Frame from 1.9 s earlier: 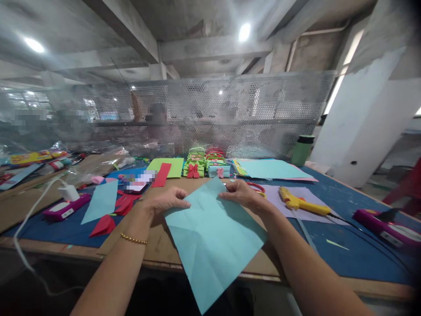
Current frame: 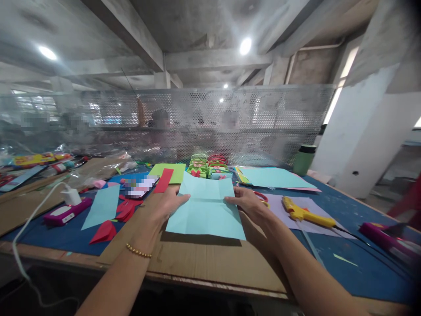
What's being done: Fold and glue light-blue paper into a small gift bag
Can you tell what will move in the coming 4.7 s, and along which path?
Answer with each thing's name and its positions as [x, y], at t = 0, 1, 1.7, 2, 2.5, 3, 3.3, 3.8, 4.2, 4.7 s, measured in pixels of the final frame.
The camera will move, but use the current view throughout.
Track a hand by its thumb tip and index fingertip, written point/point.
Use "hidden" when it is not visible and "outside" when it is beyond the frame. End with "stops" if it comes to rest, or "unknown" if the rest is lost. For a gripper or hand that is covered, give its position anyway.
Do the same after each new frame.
creased light-blue paper sheet: [207, 205] [208, 218] [209, 222] [209, 222] [207, 220] [210, 220] [213, 218] [217, 221] [218, 224] [220, 223]
left hand: [193, 198]/[190, 195] [194, 210]/[195, 201] unknown
right hand: [224, 200]/[224, 197] [221, 202]/[218, 196] [216, 199]/[218, 192] [214, 201]/[212, 194] [198, 229]/[196, 225] [206, 221]/[200, 226] [207, 221]/[201, 227] [212, 221]/[204, 222] [313, 209]/[308, 216] [303, 213]/[301, 216]

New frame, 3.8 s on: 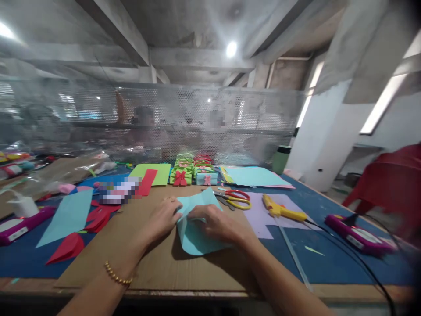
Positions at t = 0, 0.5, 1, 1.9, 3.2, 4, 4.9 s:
yellow hot glue gun: [280, 210] [280, 210] [273, 207] [230, 180] [203, 189] [201, 190] [199, 189]
left hand: [180, 214]/[183, 213] [180, 212]/[182, 212] [181, 210]/[182, 210] [178, 207]/[181, 206] [175, 207]/[180, 209] stops
right hand: [195, 223]/[187, 224] [288, 205]/[284, 212] [280, 209]/[278, 211] [225, 187]/[225, 196] [202, 196]/[206, 200] [202, 195]/[205, 202] [199, 195]/[206, 201]

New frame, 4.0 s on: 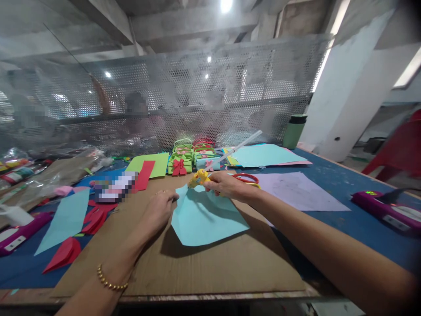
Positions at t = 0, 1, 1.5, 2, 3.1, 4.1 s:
yellow hot glue gun: [201, 178] [199, 178] [200, 177] [211, 169] [219, 169] [219, 166]
right hand: [203, 184]/[207, 191] [199, 184]/[208, 190] [201, 182]/[208, 190] [212, 175]/[216, 184] [218, 175]/[220, 186] [218, 173]/[222, 184]

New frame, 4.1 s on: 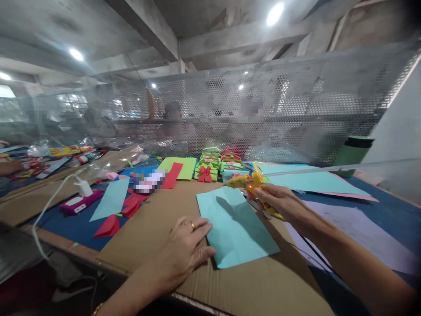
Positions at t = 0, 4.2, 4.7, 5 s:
creased light-blue paper sheet: [234, 228] hidden [218, 246] [218, 246]
yellow hot glue gun: [252, 183] [248, 197] stops
right hand: [249, 189]/[250, 202] [250, 201]/[254, 214] stops

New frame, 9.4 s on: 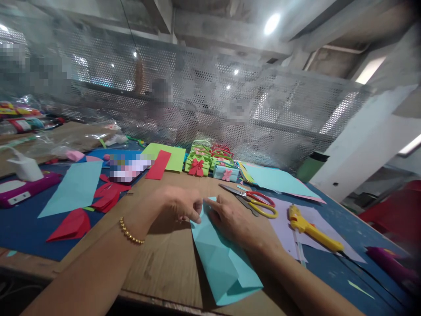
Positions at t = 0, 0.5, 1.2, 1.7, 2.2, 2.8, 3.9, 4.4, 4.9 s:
left hand: [196, 223]/[196, 220] [198, 223]/[195, 220] [196, 222]/[195, 219] [205, 227]/[198, 215] [206, 227]/[200, 216] [206, 228]/[201, 217] [210, 212]/[203, 214] [214, 215]/[205, 210] [215, 213]/[206, 207]
right hand: [213, 212]/[207, 212] [210, 213]/[207, 213] [209, 213]/[206, 214] [211, 210]/[205, 210] [208, 209]/[205, 210] [211, 209]/[205, 209] [219, 214]/[220, 221] unknown

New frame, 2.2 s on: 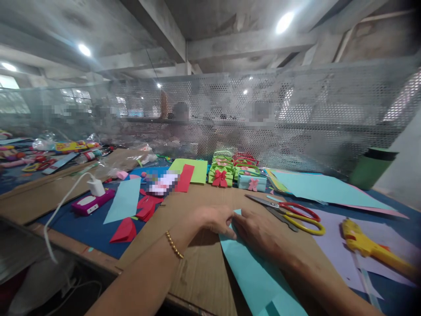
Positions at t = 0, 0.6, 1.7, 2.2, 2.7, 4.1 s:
left hand: [235, 241]/[228, 229] [236, 242]/[229, 231] [238, 225]/[231, 227] [243, 229]/[232, 223] [244, 227]/[233, 220] [232, 219]/[229, 226]
right hand: [236, 223]/[233, 224] [239, 222]/[233, 222] [249, 228]/[251, 236] unknown

